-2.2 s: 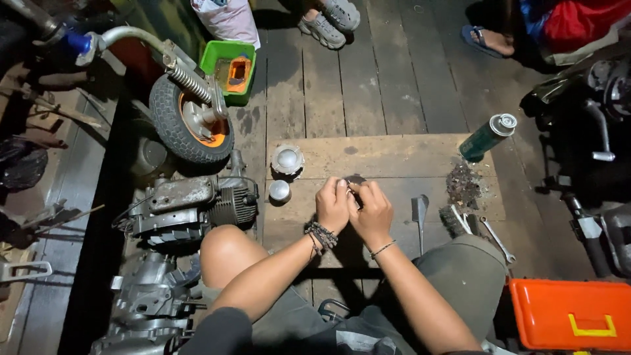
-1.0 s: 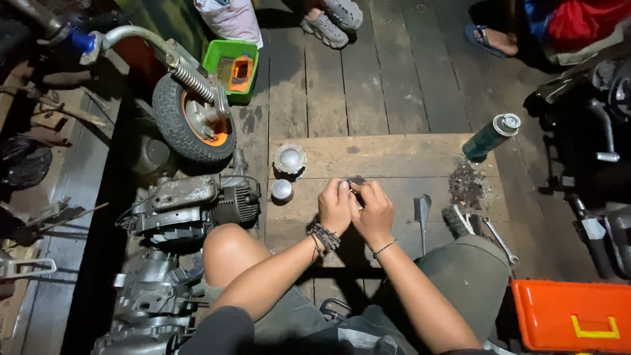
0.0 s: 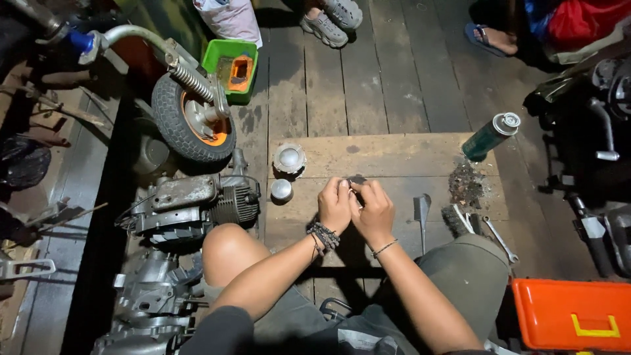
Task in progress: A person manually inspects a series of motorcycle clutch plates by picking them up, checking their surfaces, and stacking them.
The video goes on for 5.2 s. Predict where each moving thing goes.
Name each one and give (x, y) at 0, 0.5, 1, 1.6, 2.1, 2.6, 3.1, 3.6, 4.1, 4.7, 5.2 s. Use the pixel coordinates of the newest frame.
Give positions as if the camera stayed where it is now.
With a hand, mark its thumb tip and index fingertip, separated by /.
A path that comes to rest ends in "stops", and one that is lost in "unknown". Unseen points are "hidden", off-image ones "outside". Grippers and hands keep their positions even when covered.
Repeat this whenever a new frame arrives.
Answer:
left hand: (344, 182)/(348, 188) (346, 185)/(349, 194) (345, 182)/(349, 189) (343, 181)/(349, 188) (344, 183)/(349, 193) (343, 183)/(347, 191) (345, 182)/(348, 191) (341, 181)/(346, 187) (342, 181)/(346, 186) (338, 173)/(340, 183) (336, 171)/(340, 179)
right hand: (354, 194)/(353, 189) (354, 194)/(354, 189) (354, 194)/(353, 189) (353, 194)/(352, 189) (352, 193)/(352, 190) (353, 195)/(352, 190) (353, 193)/(352, 188) (353, 196)/(351, 190) (353, 195)/(352, 191) (358, 191)/(357, 185) (363, 184)/(365, 180)

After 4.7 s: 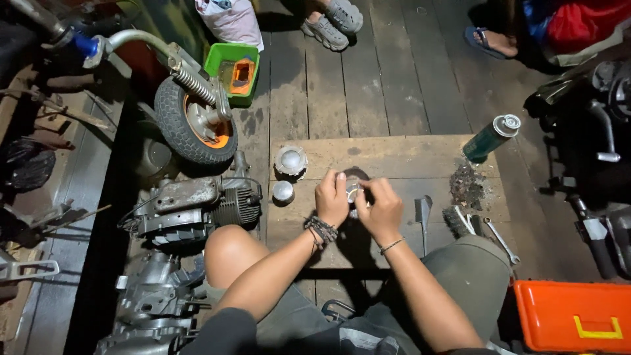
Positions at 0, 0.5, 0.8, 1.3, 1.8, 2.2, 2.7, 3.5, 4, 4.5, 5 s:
dark ring-shaped clutch plate: (354, 186) (354, 186) (357, 181) (364, 174) (362, 173) (363, 170) (361, 167) (357, 176) (358, 174) (358, 176) (364, 176)
left hand: (341, 174)/(343, 183) (338, 172)/(343, 179) (335, 165)/(347, 181) (341, 156)/(357, 166) (340, 156)/(356, 159) (338, 158)/(354, 158) (337, 159)/(351, 159) (335, 167)/(344, 183) (335, 168)/(347, 180) (336, 173)/(345, 184) (344, 179)/(351, 186)
right hand: (361, 191)/(359, 186) (366, 185)/(367, 180) (363, 181)/(364, 176) (362, 173)/(360, 170) (360, 177)/(357, 175) (355, 178)/(350, 177) (358, 175)/(354, 175) (354, 180)/(353, 178) (364, 174)/(360, 172) (353, 180)/(350, 180) (367, 173)/(362, 171)

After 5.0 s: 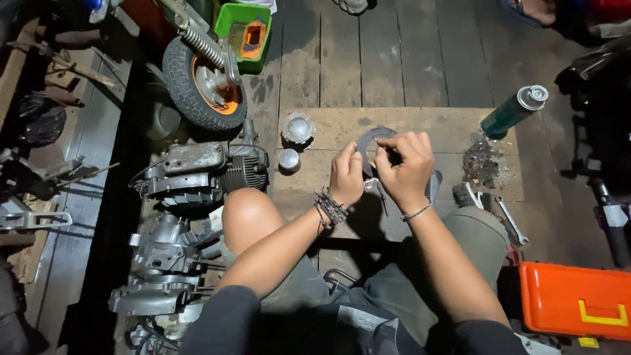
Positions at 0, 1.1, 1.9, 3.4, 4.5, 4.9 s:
dark ring-shaped clutch plate: (379, 150) (376, 154) (373, 153) (373, 160) (374, 152) (373, 161)
left hand: (357, 152)/(364, 160) (354, 137)/(364, 161) (353, 140)/(362, 162) (359, 140)/(364, 165) (353, 145)/(367, 163) (352, 139)/(360, 164)
right hand: (382, 147)/(377, 144) (379, 151)/(378, 150) (370, 154)/(369, 153) (376, 157)/(375, 152) (381, 149)/(382, 146) (377, 155)/(378, 150)

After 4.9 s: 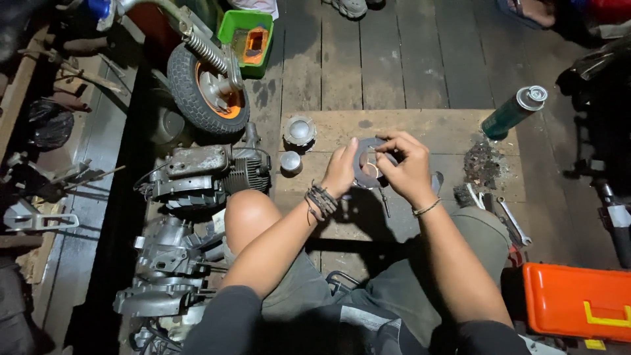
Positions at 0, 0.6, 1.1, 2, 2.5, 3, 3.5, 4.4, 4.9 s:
dark ring-shaped clutch plate: (373, 162) (367, 152) (366, 152) (370, 162) (367, 152) (363, 144) (365, 146) (369, 161) (366, 147)
left hand: (352, 140)/(360, 165) (344, 140)/(353, 166) (345, 145)/(358, 167) (350, 138)/(368, 158) (346, 138)/(360, 160) (337, 140)/(359, 160) (338, 145)/(361, 163) (346, 141)/(357, 170) (340, 139)/(359, 161)
right hand: (377, 156)/(378, 151) (368, 151)/(368, 148) (362, 158)/(363, 153) (377, 157)/(376, 151) (365, 152)/(365, 148) (374, 147)/(373, 142) (379, 147)/(377, 143) (373, 153)/(373, 148) (375, 147)/(374, 143)

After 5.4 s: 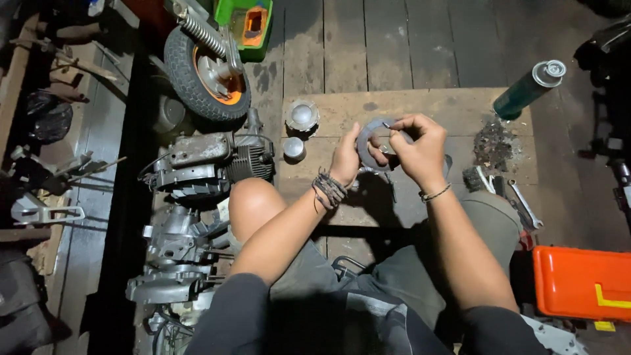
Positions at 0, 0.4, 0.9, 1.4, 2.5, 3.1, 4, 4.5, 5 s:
dark ring-shaped clutch plate: (381, 144) (380, 138) (378, 132) (371, 128) (377, 110) (380, 119) (391, 125) (382, 130) (385, 135)
left hand: (353, 124)/(374, 143) (352, 124)/(365, 144) (352, 131)/(367, 148) (343, 130)/(363, 147) (368, 123)/(372, 129) (375, 126)/(367, 133) (359, 123)/(368, 121) (355, 120)/(364, 137) (362, 122)/(365, 142)
right hand: (395, 135)/(394, 130) (390, 135)/(388, 129) (385, 132)/(385, 127) (388, 133)/(388, 128) (412, 119)/(415, 119) (416, 128)/(417, 122) (414, 121)/(407, 127) (395, 135)/(392, 125) (378, 141)/(372, 136)

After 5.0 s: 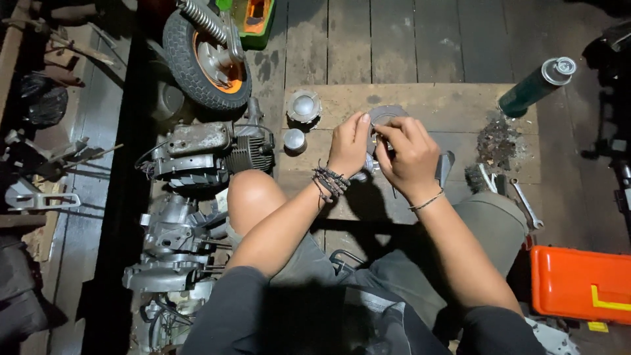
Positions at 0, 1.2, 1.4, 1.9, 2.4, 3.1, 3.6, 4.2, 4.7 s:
dark ring-shaped clutch plate: (388, 129) (385, 127) (384, 126) (383, 125) (385, 124) (386, 121) (391, 122) (394, 121) (400, 136)
left hand: (365, 115)/(368, 136) (360, 117)/(368, 132) (361, 119)/(368, 132) (361, 119)/(368, 130) (362, 118)/(365, 138) (364, 121)/(365, 139) (370, 127)/(376, 138) (366, 126)/(378, 136) (363, 127)/(387, 129)
right hand: (381, 135)/(375, 129) (381, 134)/(379, 128) (382, 131)/(379, 123) (389, 124)/(385, 118) (377, 135)/(376, 129) (379, 133)/(376, 128) (398, 120)/(396, 116) (442, 112)/(439, 106) (428, 115)/(435, 104)

